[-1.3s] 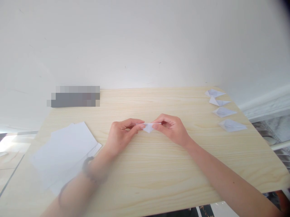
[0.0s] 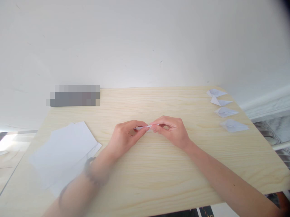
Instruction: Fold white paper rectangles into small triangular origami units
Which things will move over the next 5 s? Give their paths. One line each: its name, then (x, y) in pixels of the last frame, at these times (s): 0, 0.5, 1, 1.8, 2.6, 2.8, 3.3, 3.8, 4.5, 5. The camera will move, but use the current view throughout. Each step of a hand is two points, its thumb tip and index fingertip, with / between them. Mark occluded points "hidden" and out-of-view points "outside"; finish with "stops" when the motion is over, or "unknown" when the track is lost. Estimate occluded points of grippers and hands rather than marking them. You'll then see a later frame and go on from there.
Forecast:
left hand: (147, 130)/(148, 128) (147, 131)/(147, 132) (144, 125)/(144, 126) (147, 129)/(145, 124) (142, 125)/(143, 135) (143, 127)/(144, 135) (147, 132)/(148, 137) (145, 128)/(149, 141) (147, 130)/(148, 135) (147, 135)/(147, 135)
right hand: (153, 128)/(151, 128) (153, 129)/(152, 131) (155, 124)/(154, 127) (156, 123)/(156, 127) (155, 126)/(158, 133) (155, 126)/(157, 132) (152, 134)/(159, 140) (153, 135)/(160, 140) (153, 131)/(159, 138) (152, 136)/(156, 141)

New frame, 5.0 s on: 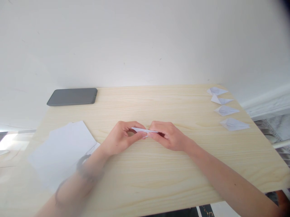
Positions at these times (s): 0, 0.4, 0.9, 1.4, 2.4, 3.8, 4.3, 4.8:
white folded origami paper: (145, 131) (146, 128) (144, 128) (144, 124) (144, 127) (144, 125) (143, 121) (143, 122)
left hand: (146, 135)/(147, 134) (141, 125)/(145, 135) (147, 133)/(147, 132) (144, 121)/(145, 127) (145, 125)/(148, 121) (139, 128)/(137, 135) (141, 122)/(149, 119) (142, 120)/(146, 117)
right hand: (151, 135)/(156, 140) (154, 126)/(161, 137) (151, 130)/(153, 136) (150, 129)/(156, 134) (149, 132)/(152, 137) (152, 127)/(153, 128) (155, 124)/(147, 124) (153, 126)/(147, 124)

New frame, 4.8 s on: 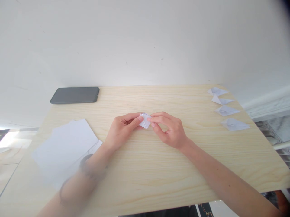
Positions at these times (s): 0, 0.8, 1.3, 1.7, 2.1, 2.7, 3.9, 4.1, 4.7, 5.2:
white folded origami paper: (145, 121) (148, 123) (146, 123) (147, 123) (146, 123) (150, 128) (148, 124) stops
left hand: (144, 119)/(147, 116) (146, 121)/(147, 121) (150, 127)/(146, 121) (150, 128)/(147, 128) (149, 128)/(148, 127) (150, 127)/(150, 135) (146, 129)/(147, 127) (146, 128)/(146, 124) (146, 128)/(146, 123) (148, 129)/(145, 131)
right hand: (155, 125)/(149, 123) (153, 121)/(151, 122) (152, 122)/(150, 123) (152, 123)/(150, 124) (152, 122)/(152, 124) (151, 124)/(151, 127) (152, 126)/(149, 124) (152, 125)/(149, 119) (153, 126)/(152, 121) (154, 127)/(154, 129)

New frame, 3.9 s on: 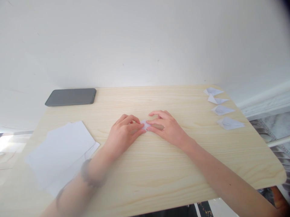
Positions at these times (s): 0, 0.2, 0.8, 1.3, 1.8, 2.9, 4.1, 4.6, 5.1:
white folded origami paper: (145, 125) (145, 124) (146, 124) (145, 125) (144, 123) (144, 127) (146, 130) (146, 127) (144, 120)
left hand: (144, 130)/(144, 128) (143, 129)/(144, 125) (144, 129)/(144, 124) (145, 130)/(142, 132) (143, 126)/(142, 129) (146, 132)/(142, 135) (145, 128)/(147, 130) (142, 122)/(143, 124) (133, 118)/(136, 116)
right hand: (149, 127)/(147, 125) (149, 126)/(146, 120) (150, 126)/(149, 122) (151, 128)/(151, 130) (152, 125)/(153, 130) (152, 125)/(152, 130) (152, 128)/(150, 130) (154, 123)/(153, 124) (157, 118)/(155, 117)

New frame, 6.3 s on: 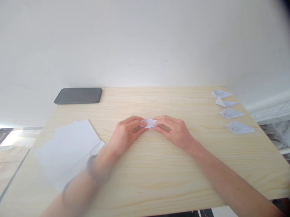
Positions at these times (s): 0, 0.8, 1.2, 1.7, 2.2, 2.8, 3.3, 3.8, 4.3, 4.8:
left hand: (146, 129)/(149, 126) (148, 130)/(146, 128) (149, 130)/(144, 132) (149, 129)/(144, 130) (145, 125)/(147, 124) (146, 131)/(151, 127) (147, 127)/(150, 126) (146, 128)/(150, 124) (145, 130)/(149, 126) (139, 128)/(143, 124)
right hand: (156, 129)/(153, 128) (157, 129)/(158, 129) (156, 131)/(161, 129) (156, 129)/(161, 128) (159, 122)/(160, 122) (157, 131)/(153, 127) (157, 126)/(155, 127) (158, 123)/(155, 122) (158, 126)/(155, 126) (159, 128)/(155, 123)

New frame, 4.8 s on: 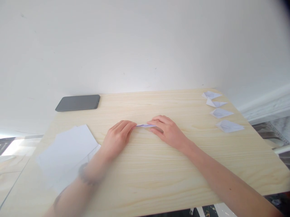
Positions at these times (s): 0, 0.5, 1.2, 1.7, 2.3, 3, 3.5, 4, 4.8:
white folded origami paper: (145, 125) (146, 128) (144, 127) (146, 130) (146, 128) (146, 125) (146, 127) (146, 129) (148, 131)
left hand: (134, 130)/(138, 126) (142, 131)/(145, 130) (136, 128)/(139, 128) (141, 131)/(144, 132) (137, 130)/(144, 128) (138, 131)/(143, 128) (138, 132)/(143, 130) (141, 133)/(143, 133) (144, 133)/(146, 129)
right hand: (152, 130)/(148, 125) (150, 130)/(147, 131) (153, 126)/(150, 126) (150, 133)/(148, 132) (152, 128)/(149, 128) (153, 127)/(149, 126) (153, 128)/(151, 129) (151, 131)/(150, 130) (151, 132)/(149, 131)

